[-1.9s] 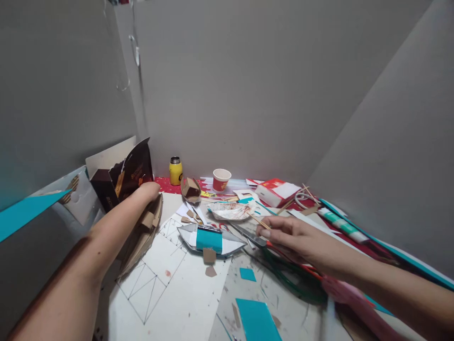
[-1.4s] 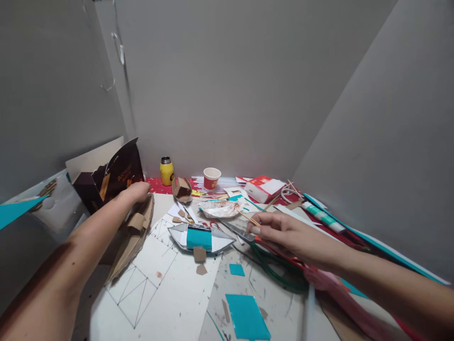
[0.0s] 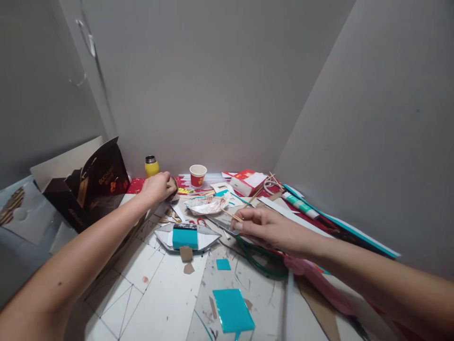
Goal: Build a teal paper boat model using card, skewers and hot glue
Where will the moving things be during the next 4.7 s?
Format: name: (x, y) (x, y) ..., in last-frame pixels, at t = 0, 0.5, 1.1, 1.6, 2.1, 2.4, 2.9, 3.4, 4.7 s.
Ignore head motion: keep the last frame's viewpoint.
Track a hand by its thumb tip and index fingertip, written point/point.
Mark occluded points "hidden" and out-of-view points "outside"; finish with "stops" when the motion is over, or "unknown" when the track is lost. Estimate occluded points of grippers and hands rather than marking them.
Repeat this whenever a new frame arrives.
pair of wooden skewers: (234, 217) (230, 218) (215, 251) (223, 280) (226, 264) (228, 253) (255, 269) (291, 337) (240, 291)
teal and white paper boat: (186, 238) (186, 238) (191, 240) (195, 264) (195, 259) stops
small yellow scrap: hidden hidden hidden hidden hidden (165, 205) (223, 262) (259, 329) (115, 194)
left hand: (172, 187)/(170, 181) (168, 189)/(166, 184) (170, 223)/(170, 219) (169, 228)/(170, 223) (160, 218)/(155, 218) (164, 213)/(164, 207) (223, 292)/(218, 267) outside/(244, 319) (132, 198)/(125, 198)
right hand: (228, 224)/(243, 233) (224, 228)/(237, 233) (222, 256)/(226, 264) (238, 276)/(245, 289) unknown

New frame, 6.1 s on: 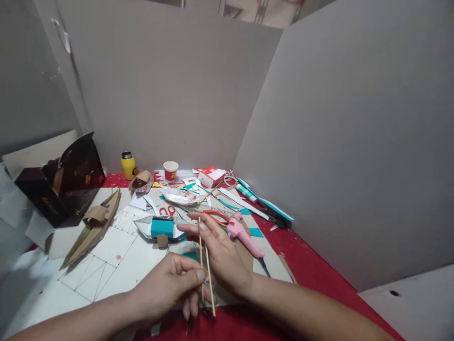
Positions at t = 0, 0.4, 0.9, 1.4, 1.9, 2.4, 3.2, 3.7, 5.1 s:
pair of wooden skewers: (205, 268) (202, 265) (195, 256) (196, 249) (195, 256) (196, 255) (197, 255) (228, 205) (191, 254)
left hand: (212, 268)/(214, 300) (212, 268)/(210, 296) (203, 263)/(209, 282) (202, 259)/(204, 284) (203, 261)/(209, 288) (201, 262)/(203, 282) (201, 260)/(200, 284) (201, 261)/(197, 285) (197, 252)/(198, 264)
right hand: (200, 220)/(190, 217) (198, 222)/(191, 218) (189, 235)/(184, 254) (196, 226)/(185, 234) (190, 235)/(194, 250) (195, 228)/(196, 245) (192, 233)/(200, 247) (220, 195)/(223, 208) (194, 223)/(184, 226)

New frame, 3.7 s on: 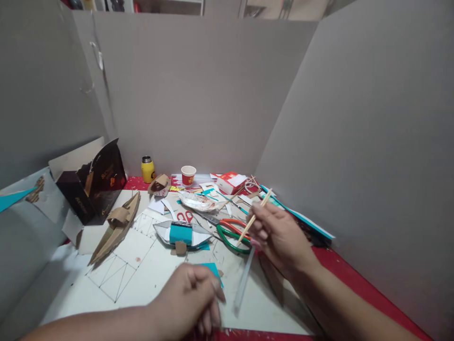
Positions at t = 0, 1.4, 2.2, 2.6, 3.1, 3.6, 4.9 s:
pair of wooden skewers: (255, 215) (214, 266) (211, 231) (197, 234) (194, 236) (209, 261) (213, 269)
left hand: (225, 275)/(220, 300) (221, 264)/(221, 277) (207, 247)/(204, 243) (197, 245)/(195, 249) (198, 233)/(200, 244) (217, 254)/(222, 276) (223, 268)/(226, 301)
right hand: (247, 204)/(249, 218) (216, 232)/(205, 234) (238, 231)/(235, 224) (224, 264)/(211, 251) (218, 284)/(204, 262) (209, 250)/(200, 246) (209, 257)/(210, 258)

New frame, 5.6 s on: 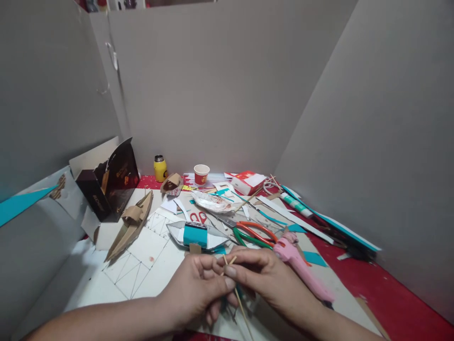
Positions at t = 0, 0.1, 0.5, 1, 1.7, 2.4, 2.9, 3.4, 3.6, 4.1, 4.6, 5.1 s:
pair of wooden skewers: (230, 271) (230, 272) (229, 269) (215, 254) (211, 250) (215, 256) (216, 254) (218, 257) (225, 266) (214, 249) (212, 252) (141, 189)
left hand: (242, 279)/(235, 283) (245, 282)/(238, 285) (242, 272)/(236, 295) (226, 250)/(223, 270) (218, 242)/(217, 257) (225, 250)/(218, 264) (221, 247)/(220, 263) (220, 246)/(224, 263) (227, 256)/(231, 274) (215, 241)/(218, 249) (217, 242)/(221, 250) (149, 179)/(146, 182)
right hand: (222, 268)/(216, 270) (223, 270)/(214, 272) (223, 266)/(214, 258) (220, 284)/(226, 282) (216, 276)/(226, 284) (218, 277)/(225, 288) (219, 279)/(226, 292) (229, 247)/(219, 252) (227, 250)/(215, 257) (231, 244)/(226, 278) (224, 268)/(231, 303) (228, 256)/(228, 288)

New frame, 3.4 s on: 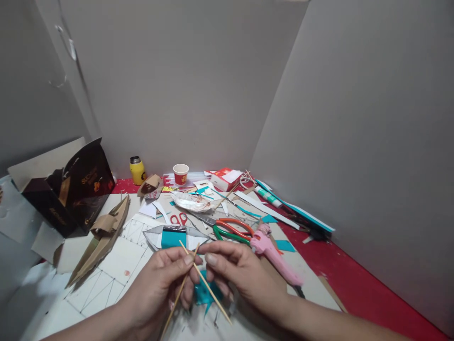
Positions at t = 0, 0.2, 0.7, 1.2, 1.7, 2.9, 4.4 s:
pair of wooden skewers: (194, 265) (201, 274) (190, 257) (187, 261) (105, 198) (201, 277) (145, 221)
pink hot glue gun: (272, 254) (272, 254) (272, 254) (272, 254) (272, 254) (272, 254) (253, 246)
left hand: (195, 253)/(200, 271) (203, 263)/(208, 282) (190, 248)/(194, 256) (192, 250)/(197, 257) (116, 186)/(112, 189) (208, 280)/(204, 294) (154, 221)/(149, 228)
right hand: (204, 253)/(196, 259) (202, 257)/(192, 264) (206, 249)/(203, 287) (199, 278)/(209, 315) (203, 263)/(206, 298) unknown

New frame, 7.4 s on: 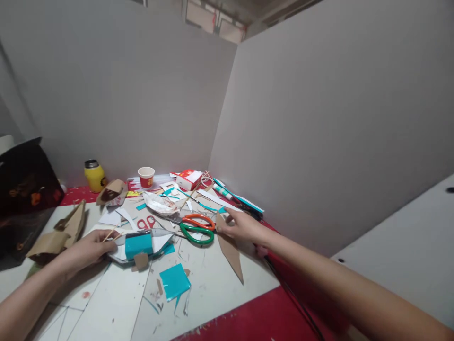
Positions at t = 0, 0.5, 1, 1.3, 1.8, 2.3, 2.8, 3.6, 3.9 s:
teal and white paper boat: (139, 245) (139, 250) (138, 255) (138, 255) (139, 256) (139, 256) (138, 255) (138, 250) (136, 243)
leaf-shaped brown cardboard piece: (229, 248) (197, 217) (168, 188) (131, 181) (123, 163) (112, 161) (107, 177) (100, 190) (100, 190)
left hand: (125, 246)/(122, 247) (119, 250)/(121, 248) (119, 253)/(123, 252) (115, 254)/(119, 254) (115, 255)/(120, 253) (114, 256)/(119, 254) (114, 255)/(118, 253) (116, 250)/(116, 251) (119, 244)/(113, 245)

